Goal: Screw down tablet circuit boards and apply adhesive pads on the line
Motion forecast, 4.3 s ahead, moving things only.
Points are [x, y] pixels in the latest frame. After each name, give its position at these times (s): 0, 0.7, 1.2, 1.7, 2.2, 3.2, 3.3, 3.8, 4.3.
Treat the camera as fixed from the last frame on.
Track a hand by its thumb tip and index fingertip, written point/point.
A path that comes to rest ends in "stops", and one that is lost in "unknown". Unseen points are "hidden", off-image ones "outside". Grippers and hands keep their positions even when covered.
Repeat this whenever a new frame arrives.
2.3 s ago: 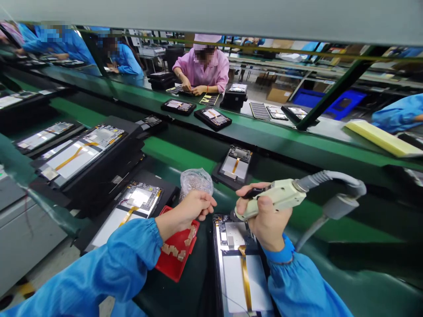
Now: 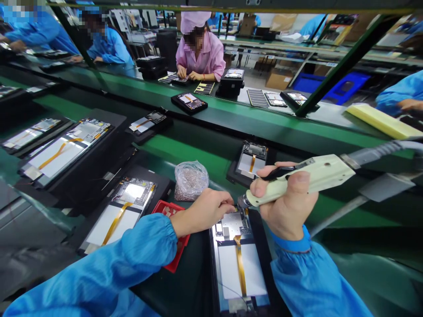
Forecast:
cream electric screwdriver: [301, 180] [284, 189] [270, 188] [303, 201] outside outside outside outside hidden
left hand: [233, 207]/[233, 212] [228, 204]/[229, 210] [218, 192]/[215, 192] [224, 218]/[229, 222] [240, 269]/[243, 274] [235, 299]/[227, 297] [237, 314]/[229, 304] outside outside
right hand: [298, 169]/[281, 168] [265, 186]/[263, 176] [248, 188]/[249, 179] [280, 197]/[271, 187] outside/[325, 270] outside outside outside unknown

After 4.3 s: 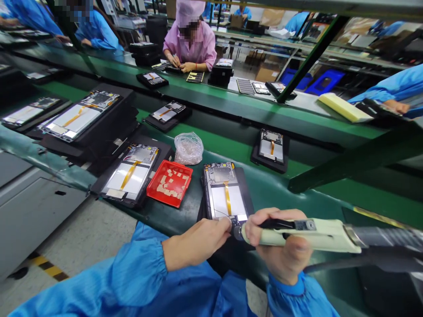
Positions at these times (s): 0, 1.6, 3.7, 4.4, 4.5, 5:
cream electric screwdriver: [301, 234] [298, 236] [340, 186] [247, 140] [246, 139] [241, 143]
left hand: [227, 236]/[227, 236] [226, 232]/[226, 233] [202, 144]/[198, 149] [178, 167]/[181, 170] [182, 150]/[184, 153] [192, 143]/[191, 144]
right hand: [303, 241]/[279, 219] [302, 245]/[278, 219] [343, 189]/[327, 179] [234, 139]/[235, 138] [233, 138]/[234, 137] [228, 142]/[229, 141]

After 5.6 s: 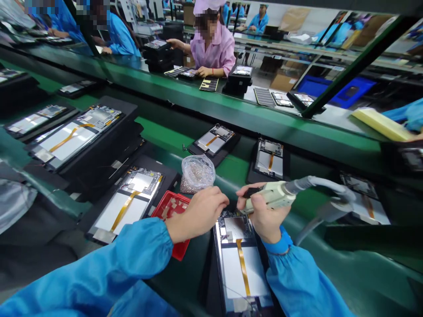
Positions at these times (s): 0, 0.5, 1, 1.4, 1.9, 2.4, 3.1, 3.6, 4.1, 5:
cream electric screwdriver: [270, 196] [319, 217] outside outside outside outside outside outside outside [328, 304]
open tablet on black foam pad: [241, 261] [241, 261] [241, 261] [241, 261] [241, 261] [241, 261] [241, 261] [241, 261] [238, 262] [228, 142]
left hand: [225, 204]/[227, 208] [239, 226]/[237, 226] [196, 177]/[196, 175] [199, 172]/[194, 173] [222, 238]/[224, 242] outside outside [208, 293]/[207, 290] [219, 287]/[204, 269] [224, 148]/[219, 146]
right hand: [256, 194]/[256, 189] [317, 213]/[292, 202] outside outside outside unknown

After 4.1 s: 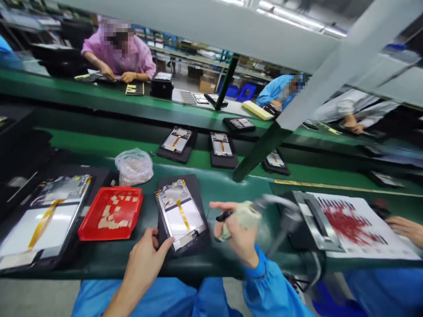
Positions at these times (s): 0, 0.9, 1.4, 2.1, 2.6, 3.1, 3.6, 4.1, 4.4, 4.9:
cream electric screwdriver: [239, 220] [237, 211] [243, 212] stops
open tablet on black foam pad: [180, 214] [150, 129] [155, 136] stops
open tablet on black foam pad: [275, 160] [275, 160] [284, 166] [310, 160] [233, 213] [175, 207] stops
small black adhesive strip: hidden hidden hidden hidden hidden [158, 244] [176, 221] [176, 222] [173, 226] [172, 228]
left hand: [169, 236]/[158, 234] [147, 134]/[141, 133] unknown
right hand: [218, 218]/[214, 212] [236, 212]/[235, 199] [289, 149]/[292, 150] [328, 163]/[322, 171] [251, 219]/[241, 205] [190, 227]/[190, 218] [178, 225]/[179, 232] [172, 230]/[173, 239] [172, 233]/[172, 240] [173, 235]/[170, 240]

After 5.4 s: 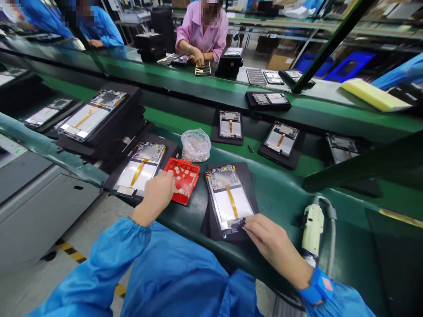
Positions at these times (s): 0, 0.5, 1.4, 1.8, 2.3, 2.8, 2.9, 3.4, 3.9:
open tablet on black foam pad: [282, 139] [282, 139] [282, 139] [282, 139] [313, 144] [293, 122] [277, 126] [237, 196] [233, 192]
left hand: [172, 179]/[170, 180] [197, 215]/[206, 219] [231, 247]/[238, 233] [236, 237]/[249, 226] [308, 140]/[298, 141] [291, 115]/[282, 119] [274, 122]/[261, 127] [216, 209]/[210, 215] [216, 192]/[219, 196]
right hand: [249, 228]/[243, 231] [252, 232]/[243, 233] [255, 238]/[240, 223] [290, 192]/[283, 184] unknown

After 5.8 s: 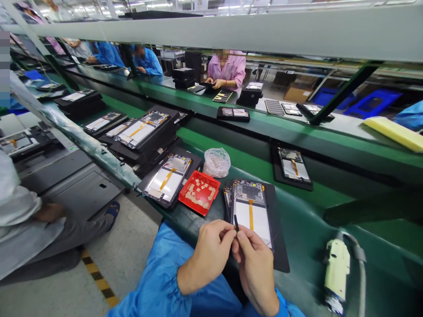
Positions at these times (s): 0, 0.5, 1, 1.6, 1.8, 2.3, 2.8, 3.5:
small black adhesive strip: [236, 223] [232, 224] [232, 225] [232, 230] [236, 226] [261, 245] [256, 244] hidden
left hand: [233, 230]/[238, 238] [227, 231]/[231, 240] [226, 232]/[230, 239] [226, 235]/[228, 242] [218, 232]/[221, 239] [195, 192]/[194, 193] [230, 247]/[242, 242] [243, 262]/[250, 247]
right hand: [238, 229]/[235, 228] [233, 229]/[231, 231] [233, 229]/[231, 234] [233, 231]/[230, 239] [239, 231]/[235, 235] [273, 258]/[262, 254] [263, 256]/[254, 251] [270, 260]/[256, 244]

